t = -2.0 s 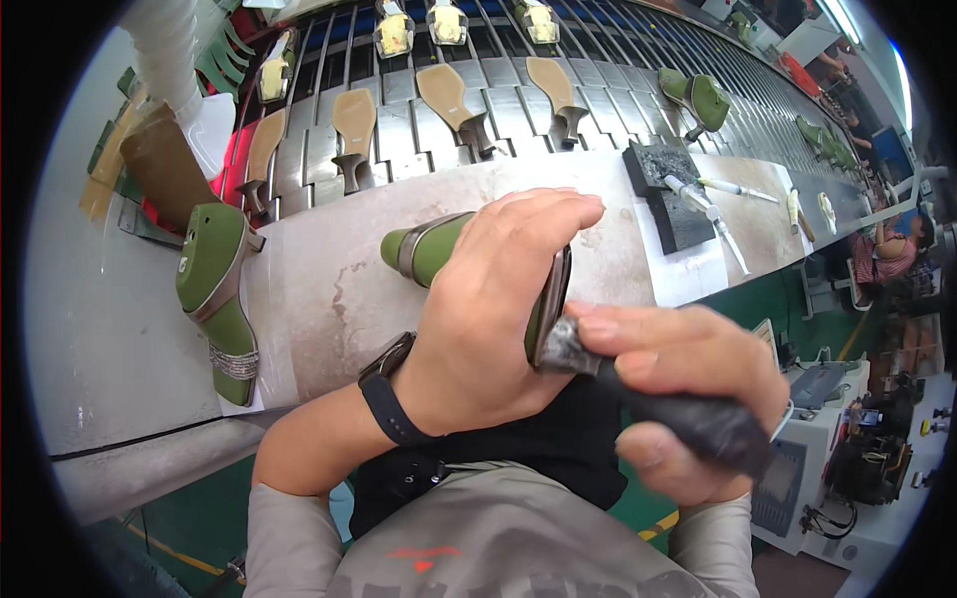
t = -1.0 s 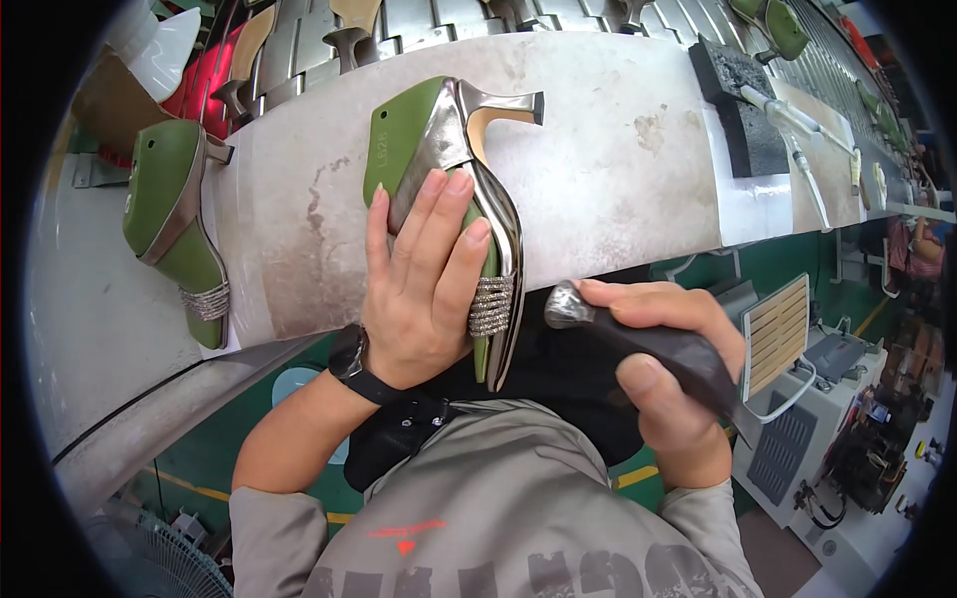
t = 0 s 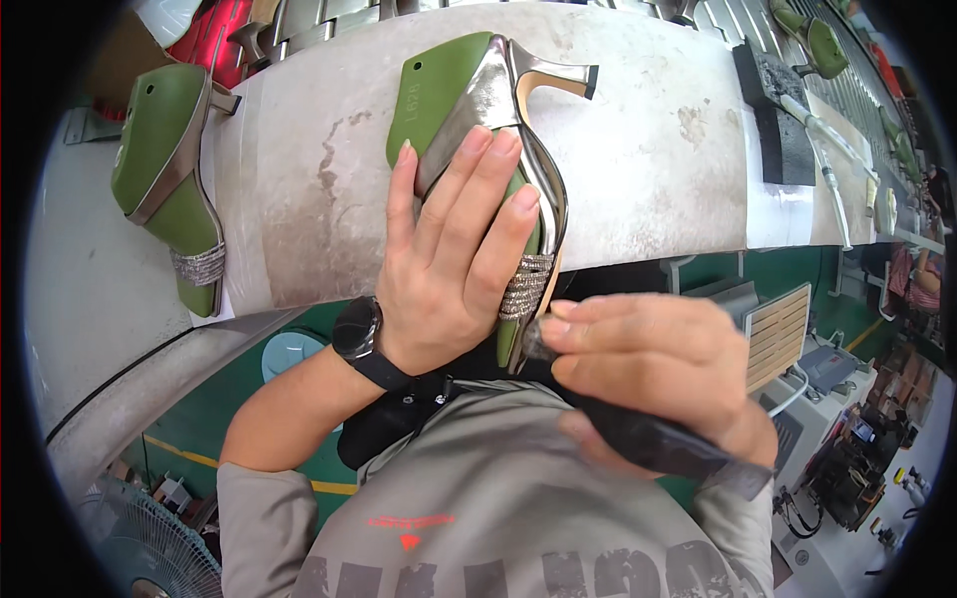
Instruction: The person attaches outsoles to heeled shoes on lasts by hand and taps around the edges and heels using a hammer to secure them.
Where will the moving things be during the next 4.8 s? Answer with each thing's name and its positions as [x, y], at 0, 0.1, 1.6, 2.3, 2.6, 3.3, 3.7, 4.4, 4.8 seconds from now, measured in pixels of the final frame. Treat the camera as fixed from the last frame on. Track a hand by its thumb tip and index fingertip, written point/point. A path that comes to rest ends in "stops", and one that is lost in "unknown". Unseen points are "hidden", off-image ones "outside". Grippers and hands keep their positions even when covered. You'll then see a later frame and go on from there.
dark cobbler's hammer: [643, 431] [629, 450] [697, 183] [680, 342] [693, 276] [717, 256] [687, 147] [673, 143] [795, 148]
heeled sandal on green last: [490, 181] [490, 181] [489, 169] [495, 170] [493, 165] [489, 149] [484, 149] [479, 159] [482, 169]
right hand: [565, 401]/[574, 361] [556, 422]/[568, 388] [636, 147]/[610, 151] [751, 361]/[733, 273] [745, 192]/[723, 168] [739, 131]/[699, 124] outside/[634, 39] [676, 31]/[642, 50] [756, 59]/[702, 71]

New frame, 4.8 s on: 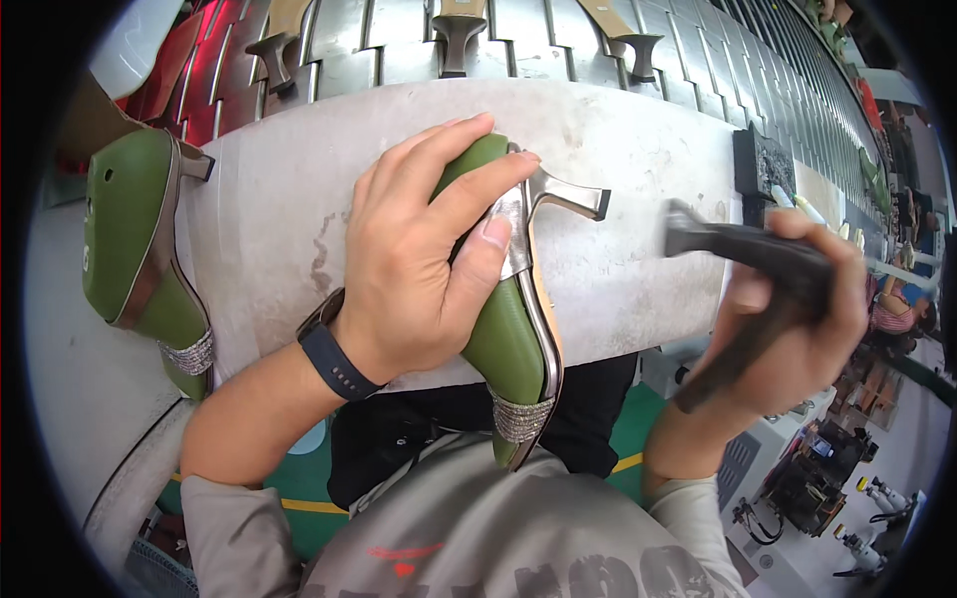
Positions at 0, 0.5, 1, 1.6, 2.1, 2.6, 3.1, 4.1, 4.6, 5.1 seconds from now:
dark cobbler's hammer: [778, 266] [657, 238] [659, 233] [659, 233] [659, 233] [644, 243] [559, 492] [567, 433] [584, 433] [566, 484]
heeled sandal on green last: [501, 292] [493, 316] [494, 268] [721, 11] [737, 41] [747, 49] stops
heeled sandal on green last: [147, 257] [147, 257] [147, 257] [147, 257] [224, 286] [428, 423] [425, 427] [422, 425] [412, 424] [411, 430]
left hand: [477, 221]/[506, 155] [441, 245]/[483, 172] outside [129, 345]/[62, 329] [219, 311]/[225, 253] [410, 436]/[459, 408] [403, 439]/[455, 407] [402, 433]/[456, 408] [402, 438]/[450, 406] [398, 446]/[443, 411]
right hand: [774, 241]/[719, 222] [668, 248]/[659, 209] [435, 205]/[492, 134] unknown

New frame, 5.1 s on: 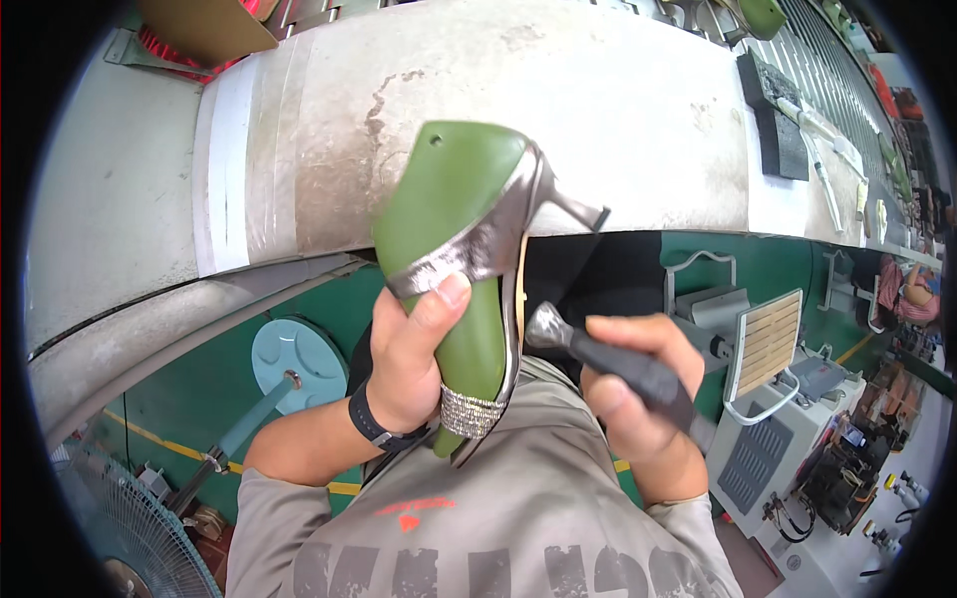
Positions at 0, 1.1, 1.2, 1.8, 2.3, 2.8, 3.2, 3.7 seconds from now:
dark cobbler's hammer: [628, 371] [638, 282] [650, 294] [728, 243] [697, 252] [672, 148] [676, 95] [677, 115]
heeled sandal on green last: [461, 269] [469, 278] [470, 269] [448, 145] [510, 130] [513, 108] stops
left hand: [447, 269]/[496, 262] [469, 291]/[485, 266] [470, 278]/[484, 253] [366, 165]/[424, 97] [506, 98]/[470, 36] [518, 112]/[481, 32] [512, 116]/[479, 35] [543, 114]/[482, 16]
right hand: [580, 381]/[591, 322] [551, 303]/[549, 274] [574, 304]/[564, 275] [684, 216]/[680, 186] [642, 238]/[628, 194] [622, 189]/[621, 146] [598, 141]/[604, 122] [689, 142]/[694, 105]

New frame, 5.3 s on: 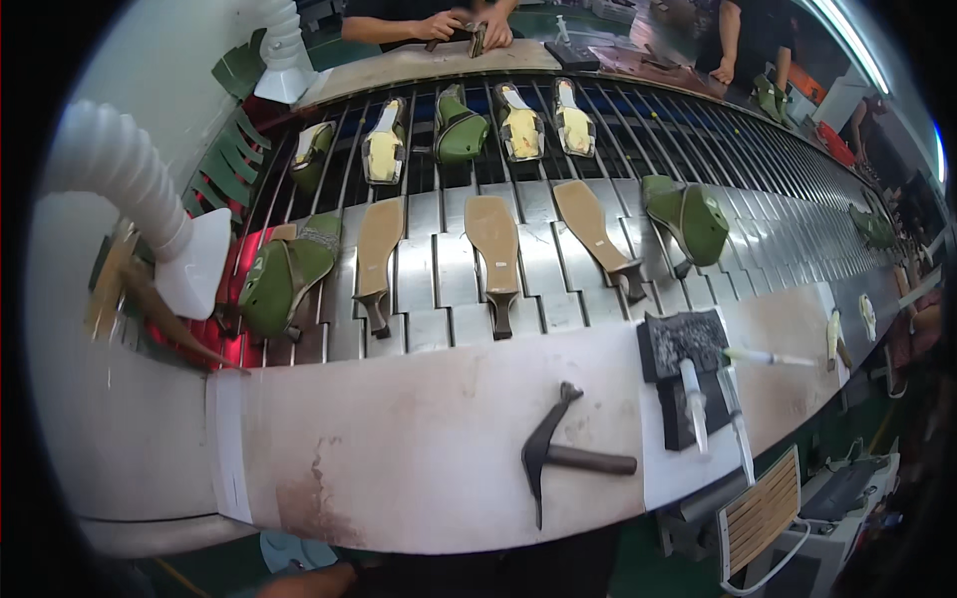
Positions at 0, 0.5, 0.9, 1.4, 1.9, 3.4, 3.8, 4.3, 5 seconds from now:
tan outsole with heel: [595, 235] [595, 235] [595, 235] [588, 220] [615, 100] [358, 436] [358, 436] [382, 418] [407, 430]
sandal upper on green last: [574, 123] [574, 123] [574, 123] [574, 123] [574, 123] [407, 317] [407, 331] [398, 336] [363, 348]
left hand: [384, 555]/[387, 553] [385, 530]/[388, 524] [407, 597]/[410, 569] [431, 473]/[434, 452] [431, 507]/[439, 483] [266, 363]/[290, 332] [274, 388]/[301, 356] [222, 364]/[274, 335] [216, 365]/[258, 338]
right hand: [567, 548]/[562, 546] [599, 525]/[594, 523] [687, 570]/[686, 549] [609, 261]/[614, 233] [604, 124]/[634, 124] [443, 416]/[471, 385] [311, 475]/[335, 448] [386, 438]/[398, 466] [431, 504]/[434, 497]

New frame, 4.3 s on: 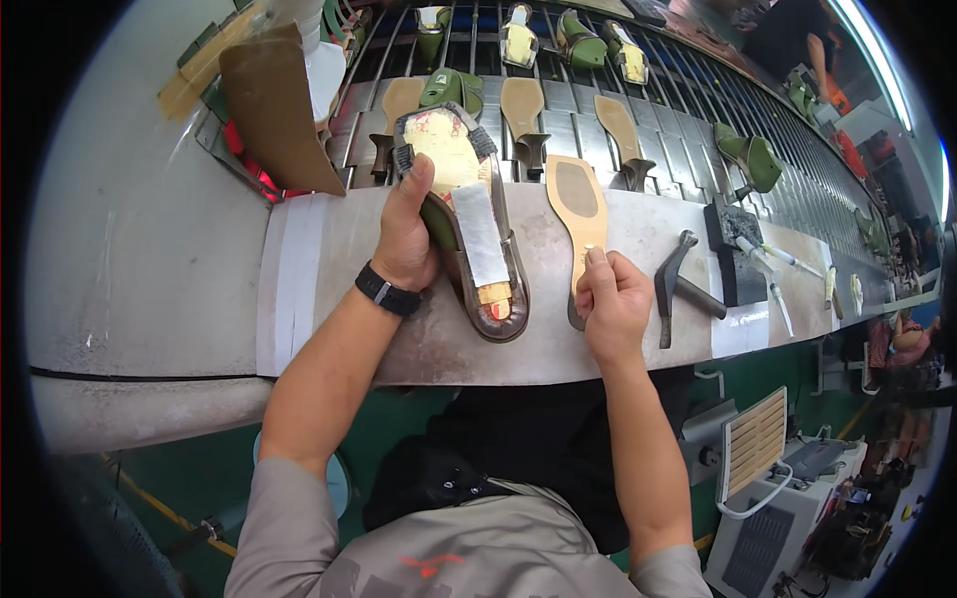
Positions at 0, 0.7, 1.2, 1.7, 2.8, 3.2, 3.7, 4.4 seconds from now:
tan outsole with heel: [580, 227] [581, 250] [612, 366] [592, 357] [598, 322] [636, 264] [575, 412] [446, 419]
sandal upper on green last: [467, 217] [430, 225] [485, 246] [535, 250] [529, 304] [555, 280] [534, 331] [453, 357]
left hand: [415, 148]/[465, 141] [395, 152]/[440, 142] [422, 154]/[488, 103] [563, 249]/[591, 178] [524, 143]/[626, 171] [593, 158]/[617, 115] [536, 312]/[564, 280] [461, 318]/[384, 293]
right hand: [583, 246]/[579, 280] [590, 328]/[599, 317] [614, 389]/[596, 380] [602, 373]/[554, 376] [621, 334]/[569, 336] [658, 257]/[603, 253] [576, 422]/[541, 450] [459, 462]/[479, 460]

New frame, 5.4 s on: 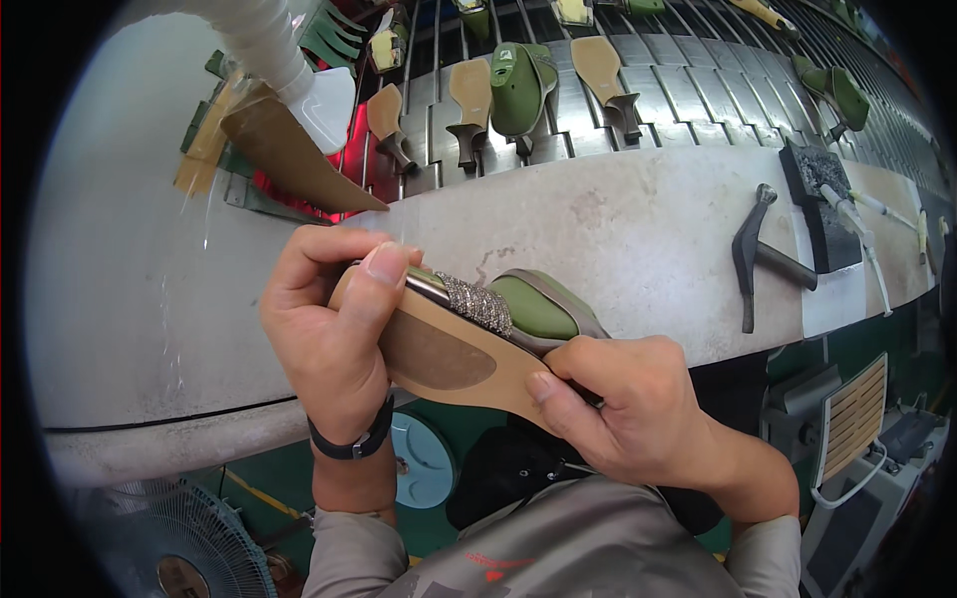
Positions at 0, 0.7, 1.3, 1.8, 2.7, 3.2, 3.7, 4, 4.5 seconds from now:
tan outsole with heel: [464, 366] [648, 310] [578, 347] [544, 335] [589, 305] stops
sandal upper on green last: [501, 311] [587, 324] [533, 300] [521, 291] [549, 306] [557, 313] stops
left hand: [384, 247]/[376, 245] [472, 236]/[552, 246] [458, 179]/[574, 213] [447, 199]/[573, 223] [563, 159]/[586, 169] [542, 144]/[584, 170] stops
right hand: [532, 377]/[567, 386] [777, 295]/[763, 260] [560, 288]/[538, 228] [571, 309]/[552, 266] [566, 248]/[609, 264] [563, 237]/[614, 267] [562, 250]/[604, 275] [560, 247]/[608, 269] [557, 267]/[613, 276]

